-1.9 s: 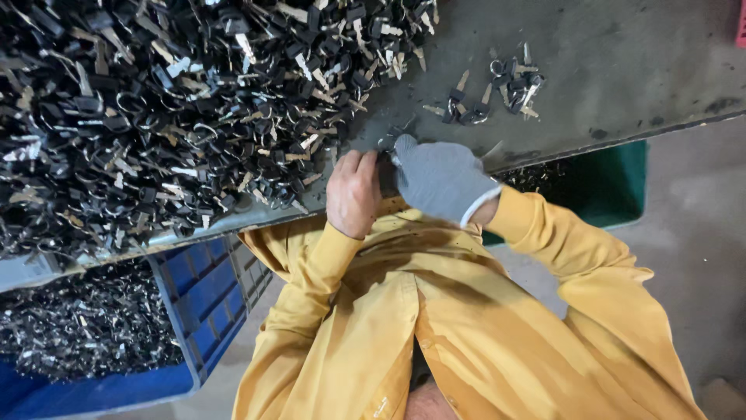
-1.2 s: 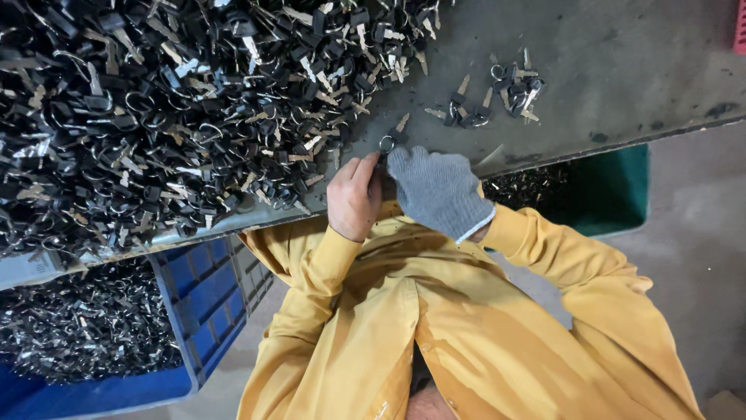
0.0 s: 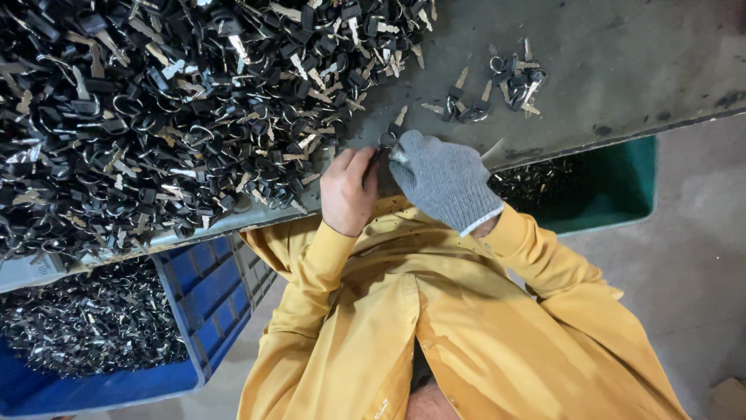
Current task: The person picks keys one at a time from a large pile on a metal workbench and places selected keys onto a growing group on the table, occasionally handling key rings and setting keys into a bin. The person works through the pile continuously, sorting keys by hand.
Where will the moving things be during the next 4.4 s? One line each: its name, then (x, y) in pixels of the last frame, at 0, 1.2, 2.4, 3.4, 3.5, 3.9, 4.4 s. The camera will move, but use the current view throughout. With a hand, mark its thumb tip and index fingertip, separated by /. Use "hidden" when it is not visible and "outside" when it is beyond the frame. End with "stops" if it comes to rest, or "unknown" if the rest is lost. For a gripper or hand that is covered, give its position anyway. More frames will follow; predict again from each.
small knife with wrapped handle: (400, 155) (400, 166) (429, 134) (412, 152) (410, 151) (398, 150) (402, 144)
black-headed keys on a ring: (387, 140) (390, 136) (418, 125) hidden hidden hidden hidden
left hand: (373, 166)/(371, 151) (374, 171)/(382, 142) (369, 156)/(380, 129) (387, 153)/(380, 146) (382, 156)/(377, 148) (377, 162)/(379, 152) (376, 151)/(376, 144)
right hand: (393, 165)/(412, 155) (407, 173)/(413, 154) (415, 153)/(435, 131) (407, 165)/(418, 145) (402, 164)/(418, 149) (400, 157)/(407, 145) (398, 155)/(415, 142)

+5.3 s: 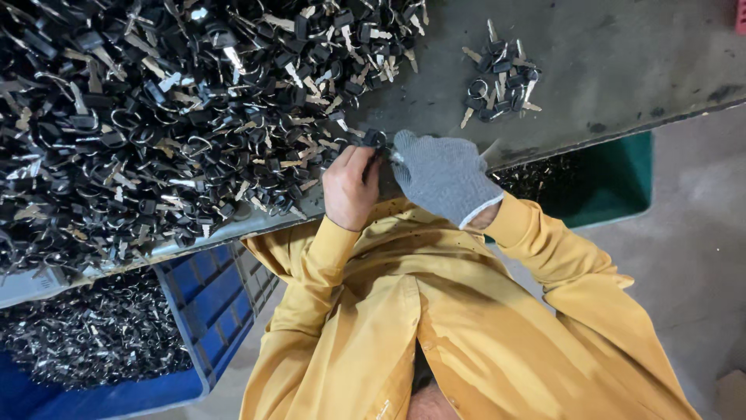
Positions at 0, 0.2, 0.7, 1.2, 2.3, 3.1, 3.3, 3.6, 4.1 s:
left hand: (378, 159)/(373, 155) (375, 158)/(371, 153) (389, 147)/(376, 142) (377, 159)/(370, 154) (376, 166)/(374, 153) (375, 168)/(375, 157) (372, 170)/(373, 155) (375, 167)/(373, 148) (370, 168)/(381, 137)
right hand: (395, 160)/(404, 149) (400, 160)/(413, 152) (405, 172)/(415, 151) (397, 174)/(408, 155) (402, 169)/(413, 154) (393, 166)/(403, 151) (393, 162)/(402, 148) (396, 177)/(405, 156) (391, 177)/(406, 159)

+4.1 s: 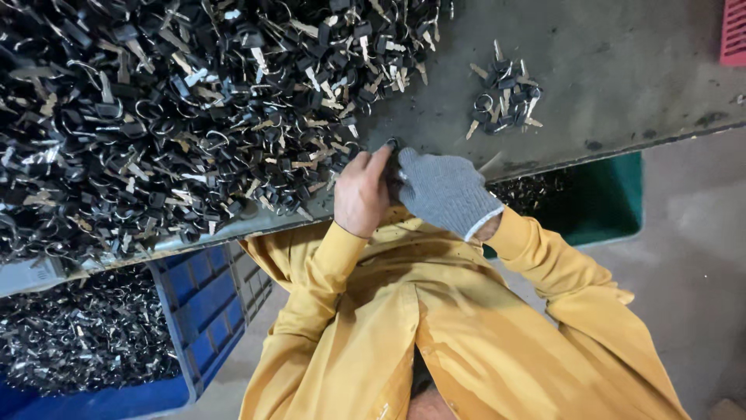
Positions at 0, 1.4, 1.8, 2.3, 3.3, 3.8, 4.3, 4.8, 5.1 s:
small knife with wrapped handle: (401, 175) (413, 164) (417, 156) (414, 169) (407, 163) (408, 161) (409, 174) (428, 158) (430, 153)
black-headed keys on a ring: (390, 148) (468, 107) stops
black-headed keys on a ring: hidden (379, 142) (393, 162) (404, 148) (401, 145) (393, 152) (392, 160) (406, 160) (403, 160)
left hand: (375, 175)/(388, 146) (359, 162)/(359, 144) (379, 163)/(380, 154) (389, 167)/(385, 158) (385, 172)/(385, 162) (385, 170)/(384, 152) (385, 168)/(391, 146) (388, 178)/(399, 162) (390, 177)/(394, 158)
right hand: (396, 184)/(411, 168) (401, 180)/(413, 144) (403, 177)/(413, 138) (405, 177)/(423, 168) (405, 170)/(413, 156) (408, 173)/(423, 158) (398, 179)/(410, 156) (410, 175)/(428, 145) (414, 172)/(429, 143)

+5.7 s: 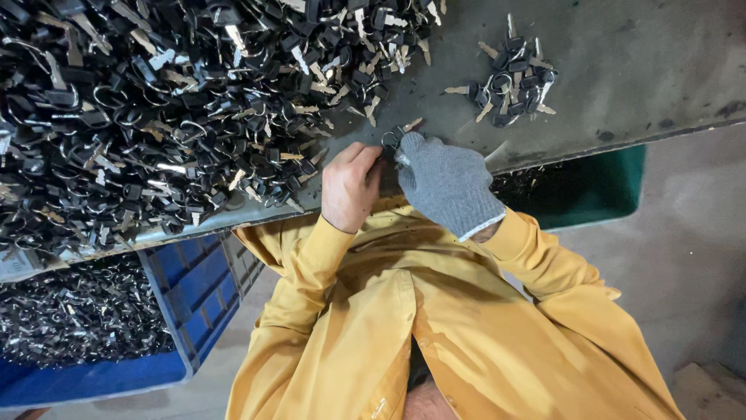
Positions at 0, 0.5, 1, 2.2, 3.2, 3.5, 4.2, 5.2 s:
small knife with wrapped handle: (402, 157) (403, 159) (399, 160) (400, 165) (409, 167) (412, 175) (412, 146) (468, 128)
black-headed keys on a ring: (395, 138) (386, 136) (382, 135) (384, 139) (394, 149) (395, 154) (398, 127) (435, 113)
left hand: (379, 165)/(380, 152) (380, 158)/(376, 144) (379, 159)/(374, 151) (376, 160)/(377, 132) (384, 163)/(390, 141) (394, 170)/(396, 141) (388, 159)/(392, 143) (400, 145)/(405, 120)
right hand: (402, 168)/(414, 154) (396, 167)/(415, 157) (393, 167)/(411, 159) (398, 178)/(412, 157) (397, 172)/(408, 153) (399, 189)/(411, 167) (415, 156)/(424, 142) (458, 134)/(475, 124)

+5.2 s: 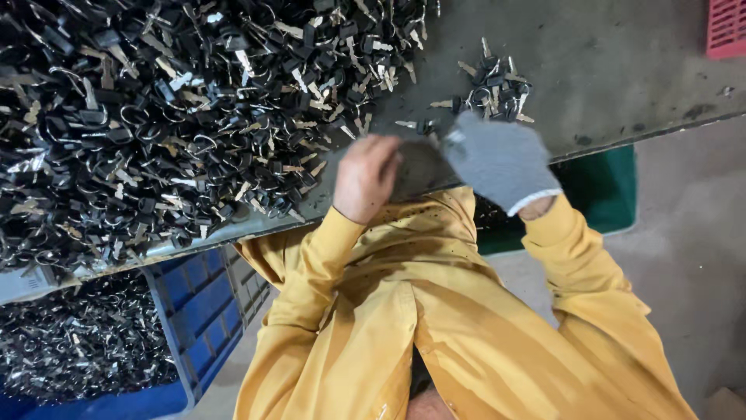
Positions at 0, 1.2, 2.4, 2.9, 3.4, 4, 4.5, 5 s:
small knife with wrapped handle: (455, 139) (615, 153) (396, 158) (400, 158) (402, 162) (415, 161) (414, 150) (403, 154)
black-headed keys on a ring: hidden (354, 139) (390, 147) (391, 150) (389, 148) (388, 147) (391, 150) (393, 140)
left hand: (394, 158)/(397, 134) (352, 151)/(355, 136) (379, 172)/(381, 163) (378, 172)/(382, 158) (379, 165)/(379, 156) (387, 167)/(382, 158) (390, 162)/(394, 140) (379, 156)/(375, 147)
right hand: (446, 144)/(462, 135) (597, 160)/(625, 124) (402, 168)/(410, 154) (403, 165)/(410, 154) (398, 170)/(410, 156) (410, 168)/(426, 154) (402, 166)/(415, 126) (400, 163)/(415, 152)

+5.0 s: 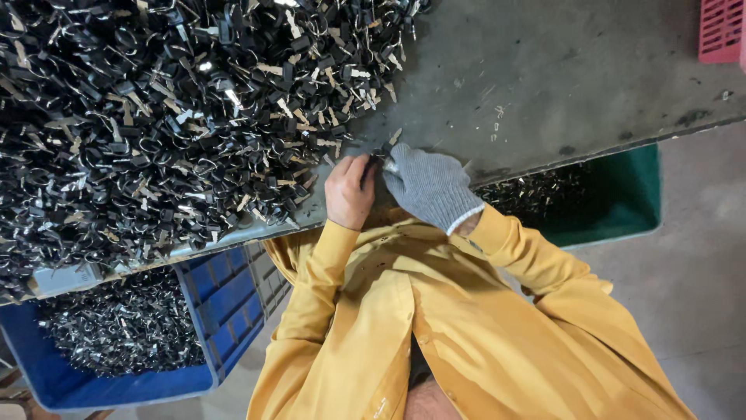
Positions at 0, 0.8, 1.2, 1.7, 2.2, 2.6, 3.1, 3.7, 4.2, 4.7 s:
small knife with wrapped handle: (390, 166) (385, 159) (392, 162) (393, 166) (391, 158) (392, 165) (399, 152) (407, 134) (418, 119) (427, 131)
black-headed keys on a ring: (382, 152) (379, 146) (380, 145) (381, 150) (383, 152) (377, 147) (382, 140) (389, 137) (400, 120) (409, 136)
left hand: (372, 166)/(367, 158) (369, 170)/(368, 160) (370, 171)/(366, 163) (373, 173)/(370, 167) (374, 169)/(375, 159) (374, 167)/(368, 148) (374, 169)/(380, 142) (390, 140)/(394, 117) (395, 127)/(402, 108) (406, 143)/(414, 129)
right hand: (387, 174)/(402, 163) (399, 174)/(400, 159) (392, 168)/(406, 159) (390, 171)/(400, 160) (396, 164)/(401, 152) (393, 175)/(405, 159) (392, 176)/(395, 160) (395, 147)/(400, 147) (397, 114)/(407, 101) (388, 101)/(400, 86)

